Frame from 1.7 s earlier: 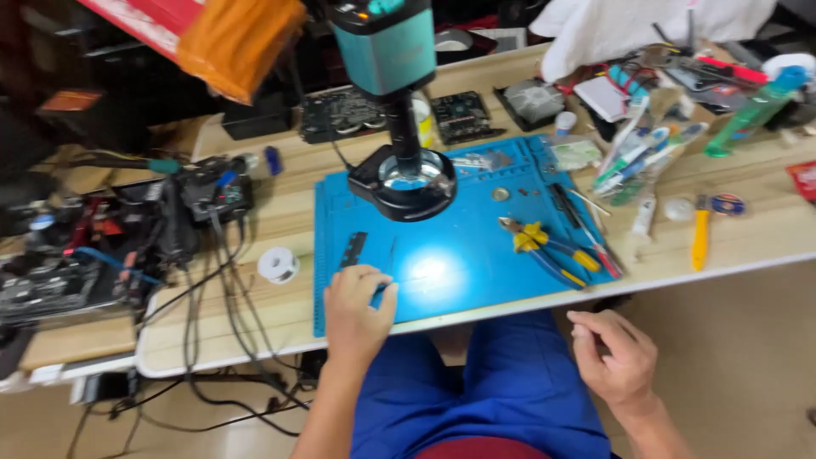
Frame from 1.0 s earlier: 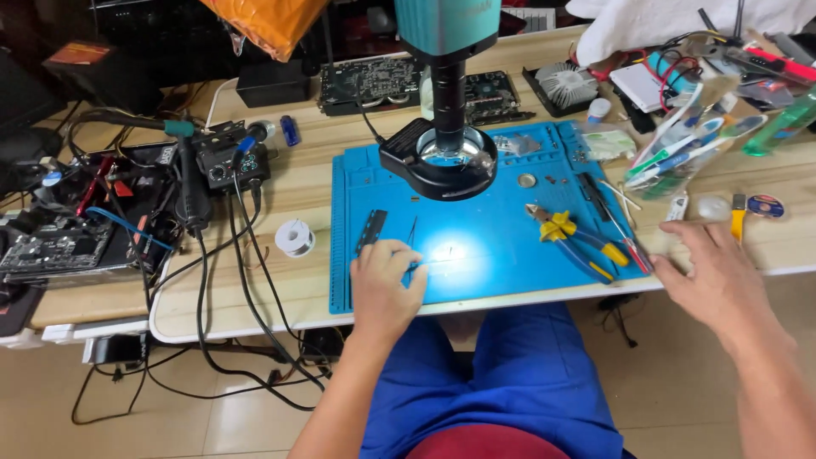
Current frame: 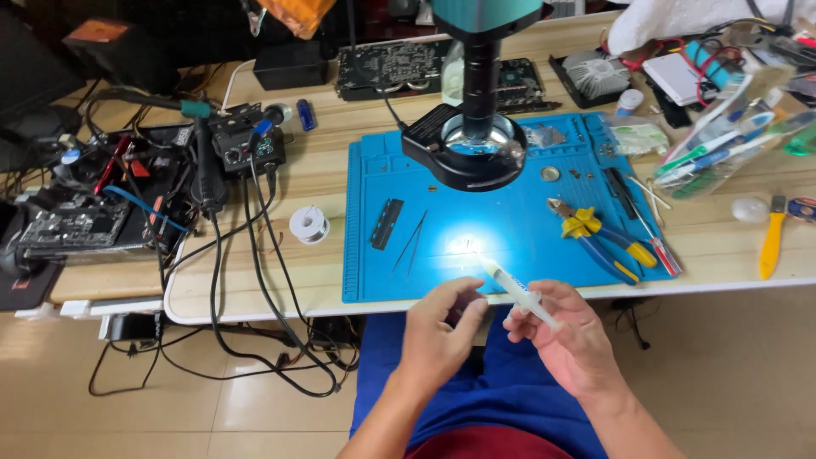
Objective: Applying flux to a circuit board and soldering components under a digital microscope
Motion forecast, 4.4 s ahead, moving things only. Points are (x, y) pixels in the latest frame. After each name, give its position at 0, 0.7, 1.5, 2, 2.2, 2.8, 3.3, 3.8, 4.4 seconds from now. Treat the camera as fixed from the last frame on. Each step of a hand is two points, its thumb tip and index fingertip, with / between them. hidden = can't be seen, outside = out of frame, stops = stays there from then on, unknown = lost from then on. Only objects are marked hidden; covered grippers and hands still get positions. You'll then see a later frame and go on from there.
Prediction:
white flux syringe: (520, 293) (499, 279) (493, 277) (493, 278) stops
left hand: (482, 302)/(483, 284) (487, 300)/(487, 258) stops
right hand: (559, 325)/(534, 287) (537, 304)/(511, 276) (525, 304)/(505, 275) (524, 306)/(504, 276) (524, 306)/(504, 276) (527, 306)/(505, 278) stops

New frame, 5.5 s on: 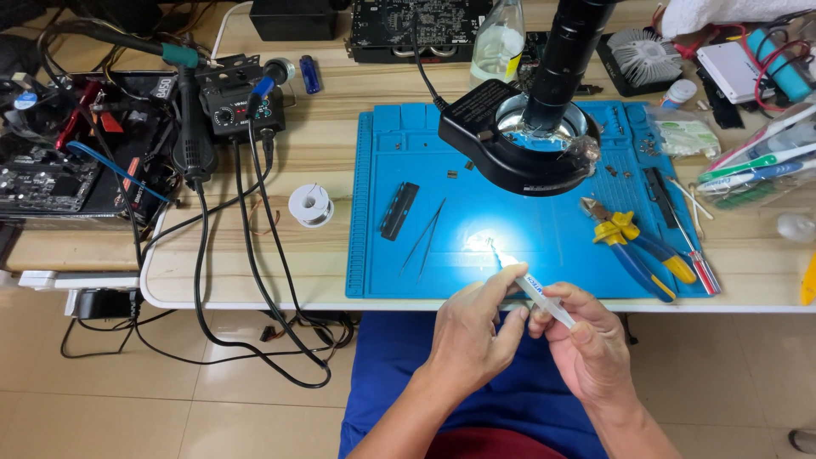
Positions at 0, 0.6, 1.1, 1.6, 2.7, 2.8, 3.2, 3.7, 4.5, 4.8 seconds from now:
white flux syringe: (539, 293) (541, 295) (534, 292) (535, 292) (766, 227) stops
piece of copper desoldering braid: (272, 221) (272, 221) (272, 221) (272, 221) (272, 221) (272, 221) (272, 221) (272, 221) (267, 189) (338, 199)
left hand: (521, 312)/(525, 266) (521, 314)/(525, 267) (517, 313)/(516, 263) (518, 314)/(517, 266) (366, 303)/(368, 275) (362, 286)/(360, 257) (400, 255)/(399, 239) (383, 209)/(378, 200) (261, 191)/(276, 181) (336, 206)/(351, 176)
right hand: (579, 329)/(545, 291) (582, 330)/(546, 292) (570, 321)/(536, 287) (572, 323)/(538, 288) (717, 264)/(708, 287) unknown

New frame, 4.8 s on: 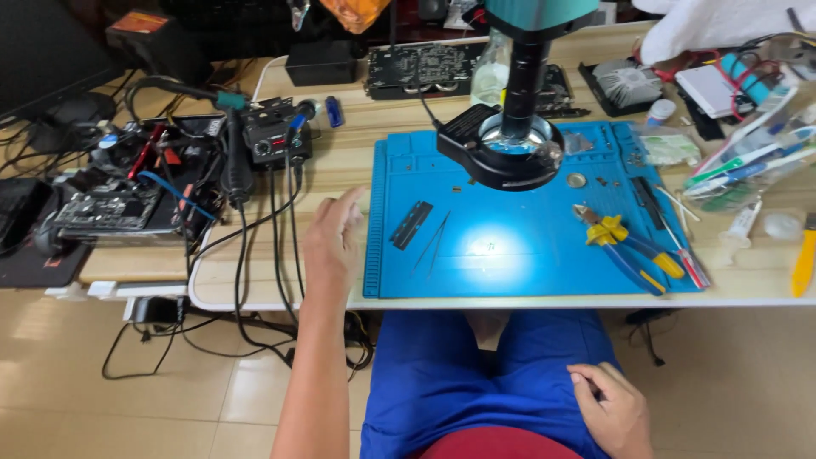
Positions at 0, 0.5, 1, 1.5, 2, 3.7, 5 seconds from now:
blue soldering iron: (297, 122) (297, 122) (297, 122) (297, 122) (297, 122) (297, 122) (430, 307)
piece of copper desoldering braid: (353, 210) (472, 275) (497, 257) (499, 262) (493, 261) hidden hidden
left hand: (351, 216)/(363, 190) (476, 282)/(468, 268) (493, 265)/(493, 254) (494, 266)/(493, 273) (485, 272)/(484, 282) (351, 297)/(351, 292) (292, 402)/(308, 385)
right hand: (579, 376)/(569, 370) (506, 300)/(500, 295) (505, 260)/(500, 262) (506, 257)/(505, 270) (505, 257)/(503, 270) (635, 314)/(629, 310) (399, 294)/(383, 267)

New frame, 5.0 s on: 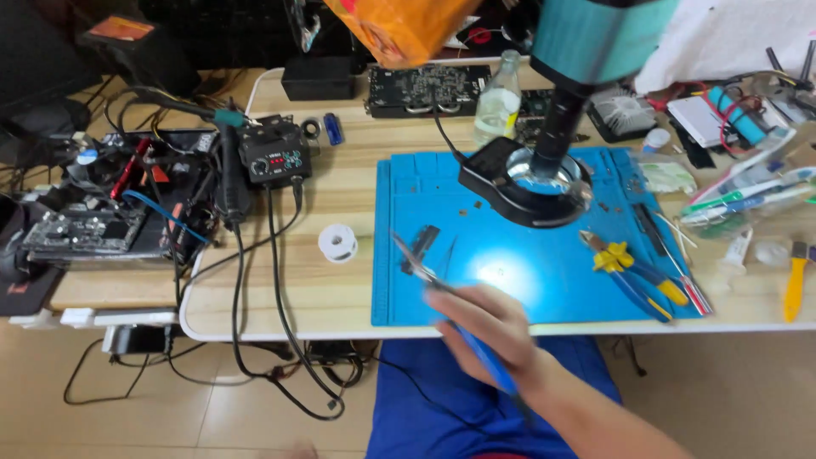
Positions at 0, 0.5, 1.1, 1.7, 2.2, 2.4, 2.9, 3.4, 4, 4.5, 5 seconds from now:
black tweezers: (449, 255) (449, 255) (453, 257) (474, 256) (484, 256) (487, 260) (493, 265) (497, 270) (501, 297) (515, 299) (510, 299)
blue soldering iron: (474, 342) (615, 315) (615, 316) (615, 317) (614, 313) (614, 314) (616, 319) (615, 322) (626, 320) stops
piece of copper desoldering braid: hidden hidden hidden (469, 225) (466, 232) (470, 235) (472, 238) (474, 240) (470, 263) (480, 266) (473, 265)
left hand: (315, 440)/(332, 421) (479, 277)/(479, 270) (446, 274)/(438, 271) (466, 255)/(467, 247) (473, 255)/(474, 248) (475, 259)/(479, 252) (477, 264)/(483, 256) (478, 267)/(484, 259) (478, 292)/(482, 283) (490, 298)/(494, 287) (483, 295)/(488, 283)
right hand: (436, 326)/(423, 299) (586, 293)/(586, 273) (587, 293)/(590, 273) (586, 295)/(589, 276) (586, 296)/(589, 277) (587, 297)/(590, 277) (588, 298)/(591, 278) (588, 301)/(589, 281) (596, 299)/(594, 282) stops

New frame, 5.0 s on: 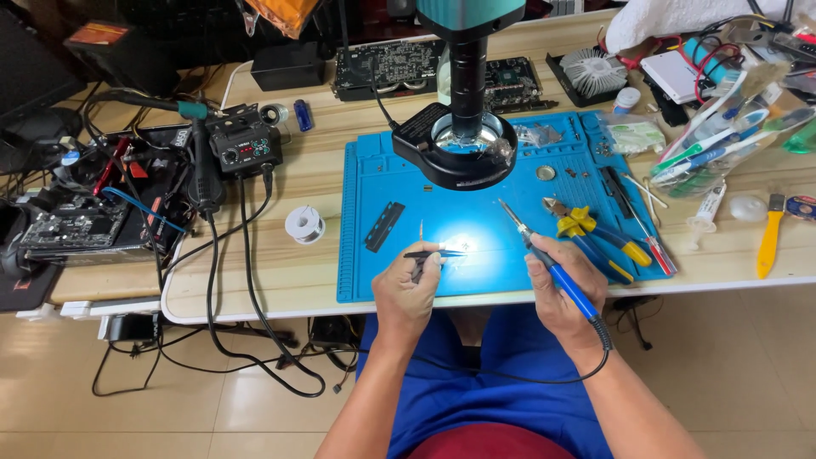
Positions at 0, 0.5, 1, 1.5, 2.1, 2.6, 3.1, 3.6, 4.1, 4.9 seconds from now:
black tweezers: (431, 254) (438, 253) (382, 222) (369, 237) stops
blue soldering iron: (560, 274) (558, 275) (558, 274) (551, 270) (553, 269) (576, 258) (569, 251) (561, 244) (563, 246) (557, 249)
piece of copper desoldering braid: (421, 231) (426, 229) (369, 187) (360, 176) (436, 235) (445, 247) stops
left hand: (432, 259)/(437, 248) (438, 258)/(442, 247) (382, 220)/(387, 206) (347, 206)/(352, 186) (434, 235)/(436, 230) (438, 254)/(437, 257) (431, 251)/(429, 264) stops
right hand: (534, 256)/(531, 240) (531, 256)/(532, 239) (531, 254)/(530, 239) (526, 253)/(526, 237) (527, 252)/(527, 236) (543, 244)/(543, 235) (532, 242)/(528, 238) (530, 243)/(524, 233) stops

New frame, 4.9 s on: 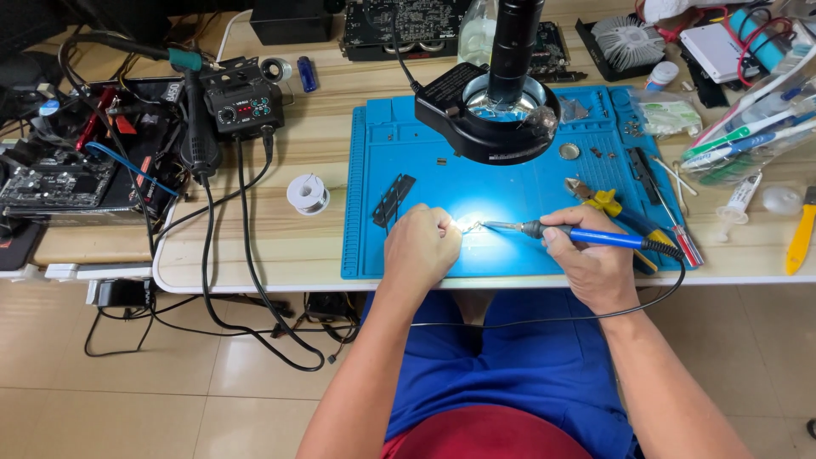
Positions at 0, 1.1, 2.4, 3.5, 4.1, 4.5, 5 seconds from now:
blue soldering iron: (584, 236) (583, 239) (578, 243) (577, 248) stops
left hand: (442, 237)/(439, 250) (445, 236)/(439, 249) (468, 228)/(450, 245) (459, 231)/(446, 248) (452, 237)/(448, 250) stops

